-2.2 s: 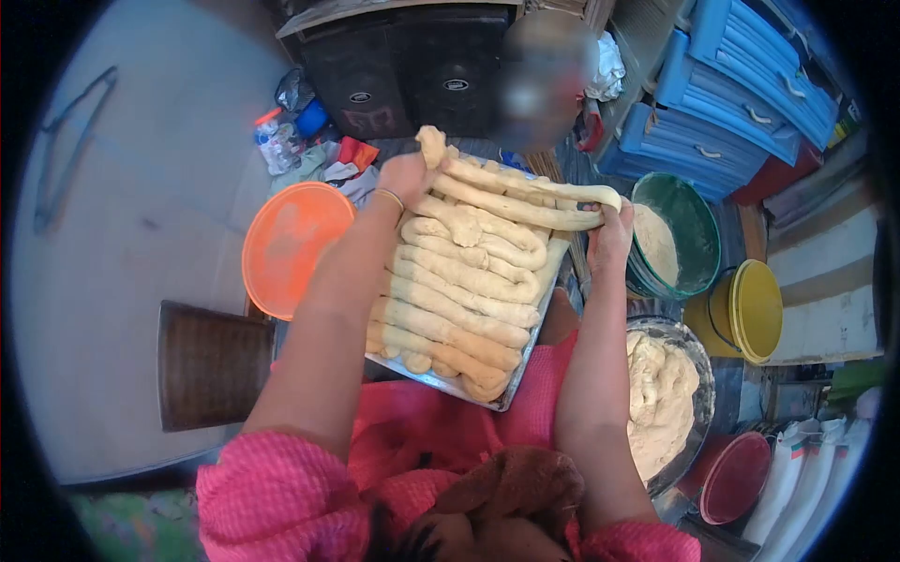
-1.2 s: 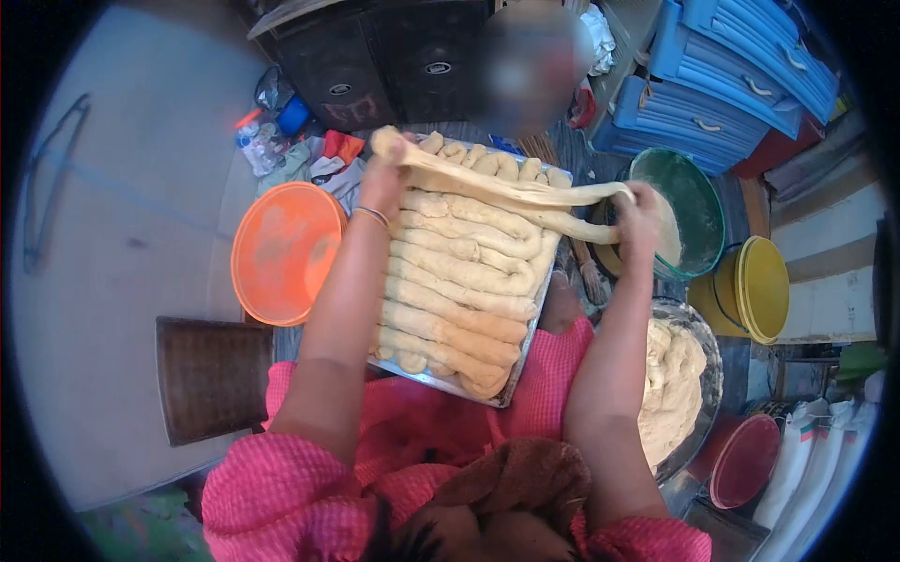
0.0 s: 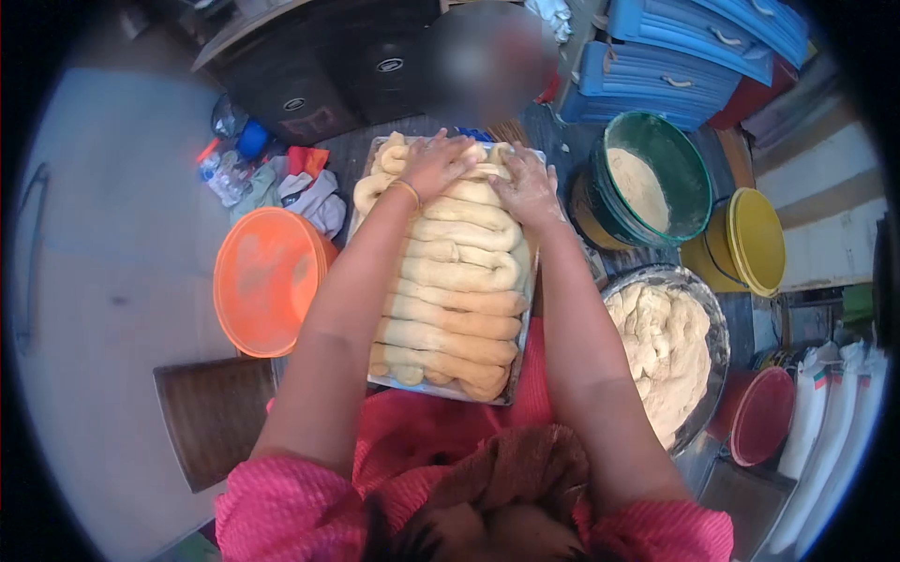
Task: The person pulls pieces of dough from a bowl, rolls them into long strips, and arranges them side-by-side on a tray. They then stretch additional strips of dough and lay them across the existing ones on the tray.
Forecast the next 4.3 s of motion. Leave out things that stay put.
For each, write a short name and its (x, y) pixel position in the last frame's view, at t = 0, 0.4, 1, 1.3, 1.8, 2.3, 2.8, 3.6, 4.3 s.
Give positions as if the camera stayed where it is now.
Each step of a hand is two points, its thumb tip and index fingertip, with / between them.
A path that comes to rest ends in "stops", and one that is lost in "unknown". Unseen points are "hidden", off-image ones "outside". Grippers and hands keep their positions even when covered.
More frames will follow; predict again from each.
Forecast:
long dough strip: (467, 187) (459, 179) (434, 183) stops
long folded dough strip: hidden hidden hidden (669, 382) (791, 419) (661, 408) (661, 394) (689, 377) (753, 413)
left hand: (472, 161)/(466, 140) (468, 187)/(470, 151) (689, 391)/(691, 360) (655, 381)/(641, 362) (674, 387)/(671, 365) (652, 388)/(653, 370) (659, 395)/(658, 375) (658, 396)/(657, 378) (678, 425)/(678, 400)
right hand: (494, 181)/(499, 159) (516, 194)/(530, 164) (620, 402)/(642, 374) (682, 371)/(683, 366) (842, 430)/(839, 415) (693, 363)/(695, 367) (700, 345)/(707, 343) (723, 365)/(724, 362) (790, 437)/(797, 425)

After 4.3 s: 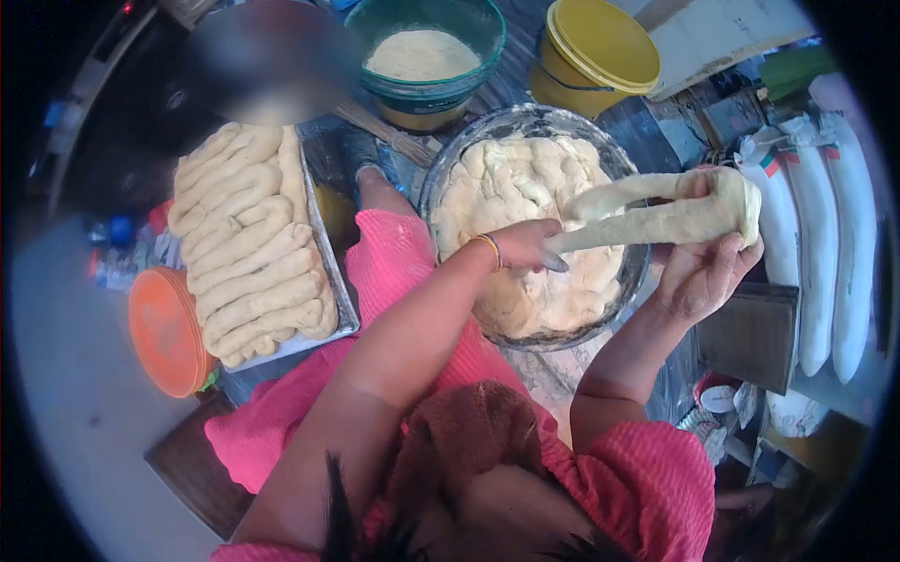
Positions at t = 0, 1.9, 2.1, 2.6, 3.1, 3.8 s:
long folded dough strip: (661, 222) (368, 119) (409, 197) (425, 30) (155, 194) (271, 219)
right hand: (736, 239)/(743, 217) (492, 198)/(481, 200) (584, 164)/(522, 148) (502, 228)/(513, 210) (238, 112)/(231, 88) (236, 149)/(239, 122)

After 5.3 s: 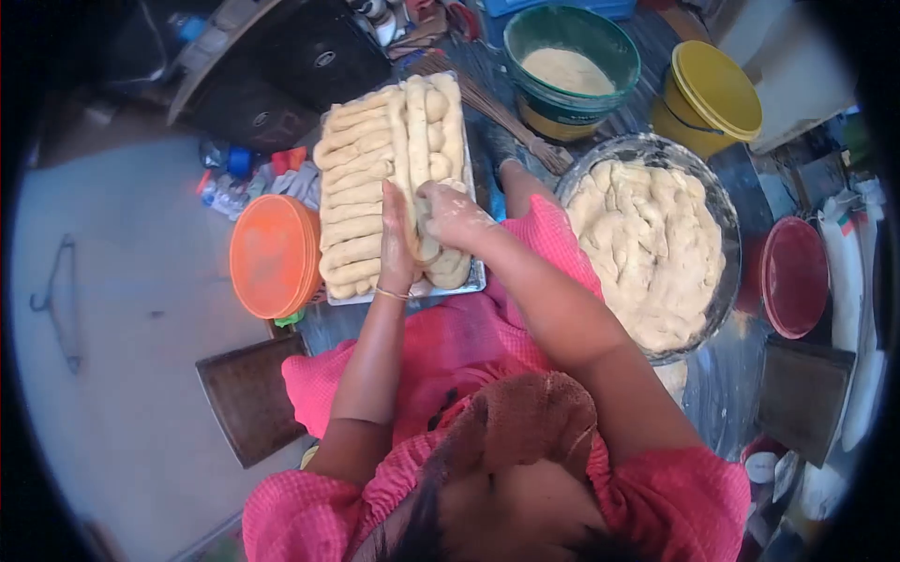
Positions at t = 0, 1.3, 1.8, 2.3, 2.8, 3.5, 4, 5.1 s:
long dough rope: hidden hidden (630, 190) (680, 241) (652, 215) (677, 258) (719, 270) (653, 245)
left hand: (377, 213)/(389, 189) (635, 197)/(610, 181) (639, 197)/(616, 181) (647, 259)/(651, 240) (634, 219)/(635, 208) (613, 185)/(603, 167) (624, 244)/(630, 230) (640, 286)/(657, 268)
right hand: (427, 220)/(424, 198) (674, 177)/(685, 173) (631, 188)/(639, 183) (708, 246)/(708, 231) (666, 215)/(681, 206) (741, 281)/(744, 274) (781, 263)/(789, 243) (645, 274)/(642, 267)

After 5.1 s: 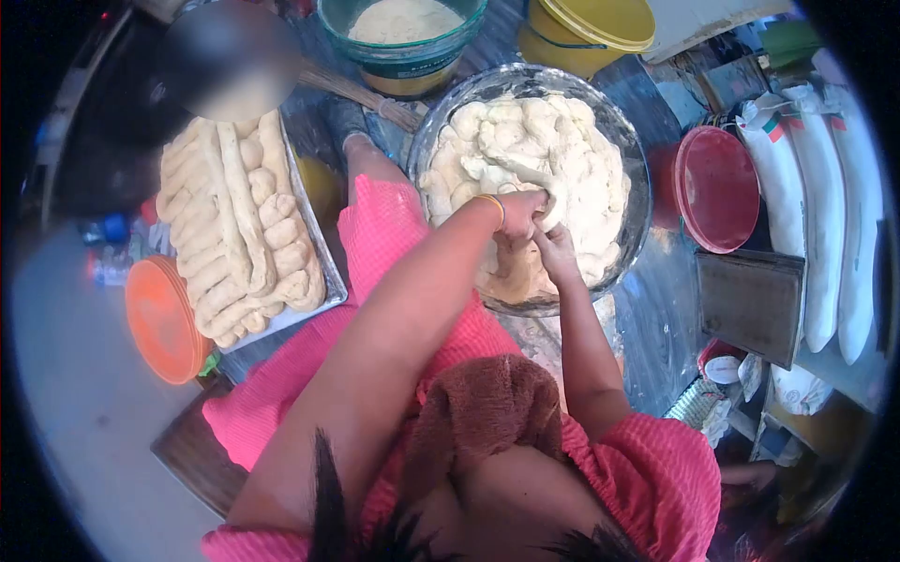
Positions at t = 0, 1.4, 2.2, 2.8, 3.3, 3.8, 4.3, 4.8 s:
long dough rope: (534, 190) hidden (550, 281) (545, 236) (636, 244) (536, 209) (567, 222) (620, 165)
left hand: (528, 241)/(545, 214) (476, 170)/(471, 154) (506, 280)/(522, 253) (551, 238)/(557, 232) (565, 256)/(574, 247) (507, 187)/(505, 192) (502, 186)/(490, 175) (506, 198)/(492, 181)
right hand: (530, 226)/(526, 218) (493, 269)/(489, 249) (571, 284)/(577, 282) (537, 281)/(547, 264) (711, 269)/(719, 243) (566, 227)/(590, 201) (637, 244)/(639, 238) (707, 183)/(688, 148)

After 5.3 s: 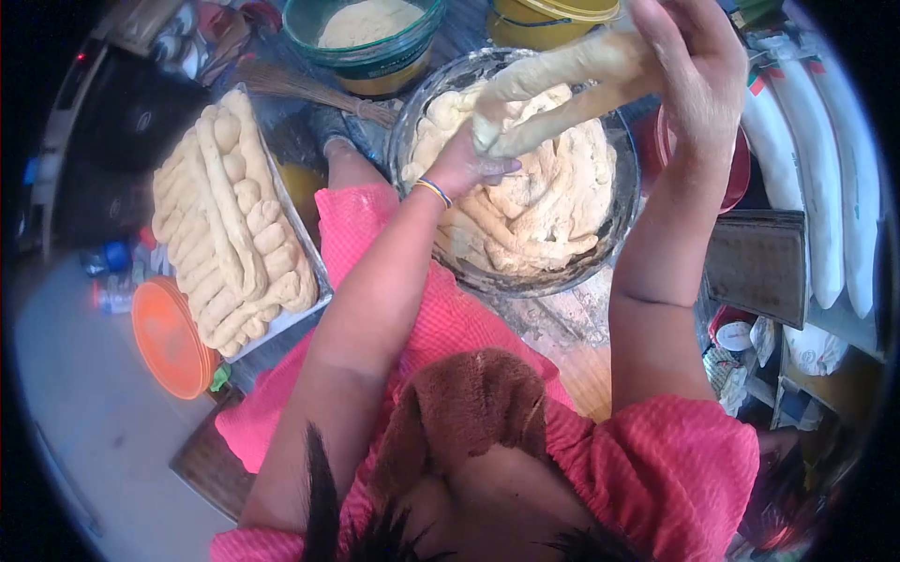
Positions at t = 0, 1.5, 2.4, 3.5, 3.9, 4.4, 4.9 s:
long dough rope: (577, 70) (505, 186) (520, 208) (502, 157) (494, 221) (478, 191) (474, 164)
left hand: (523, 167)/(506, 123) (471, 190)/(463, 178) (487, 189)/(481, 175) (511, 134)/(520, 172) (481, 150)/(484, 179) (478, 134)/(499, 161) (427, 108)/(491, 120)
right hand: (638, 7)/outside (527, 188)/(535, 175) (526, 238)/(536, 206) (553, 108)/(563, 78) (554, 198)/(566, 195) (494, 184)/(494, 170) (477, 215)/(498, 188)

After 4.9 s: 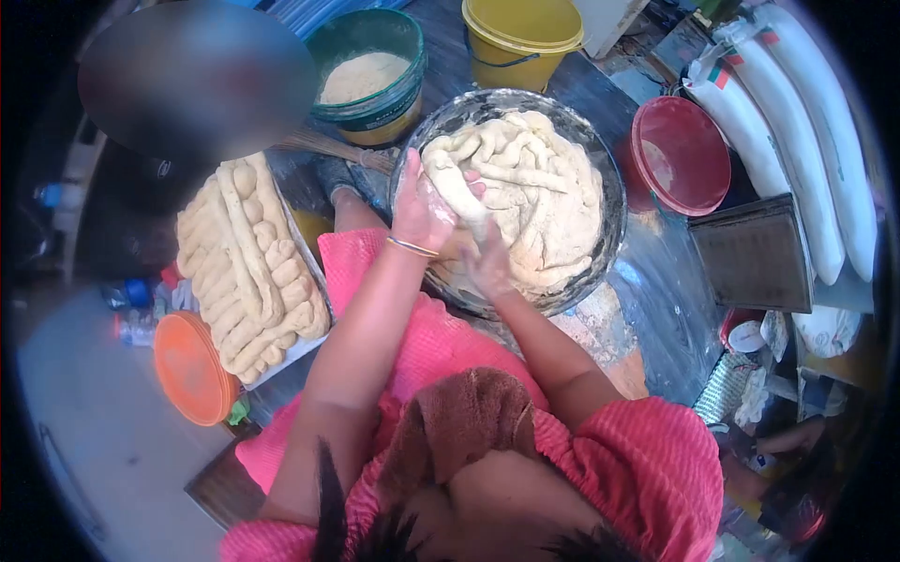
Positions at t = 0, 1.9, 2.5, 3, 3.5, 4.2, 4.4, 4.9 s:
long folded dough strip: (249, 250) (249, 250) (249, 250) (249, 250) (241, 242) (231, 232) (237, 224) (239, 246)
long dough rope: (457, 197) (223, 284) (163, 371) (130, 441) (113, 534) (139, 557) (136, 557) (128, 549)
right hand: (467, 244)/(483, 217) (434, 173)/(422, 167) unknown

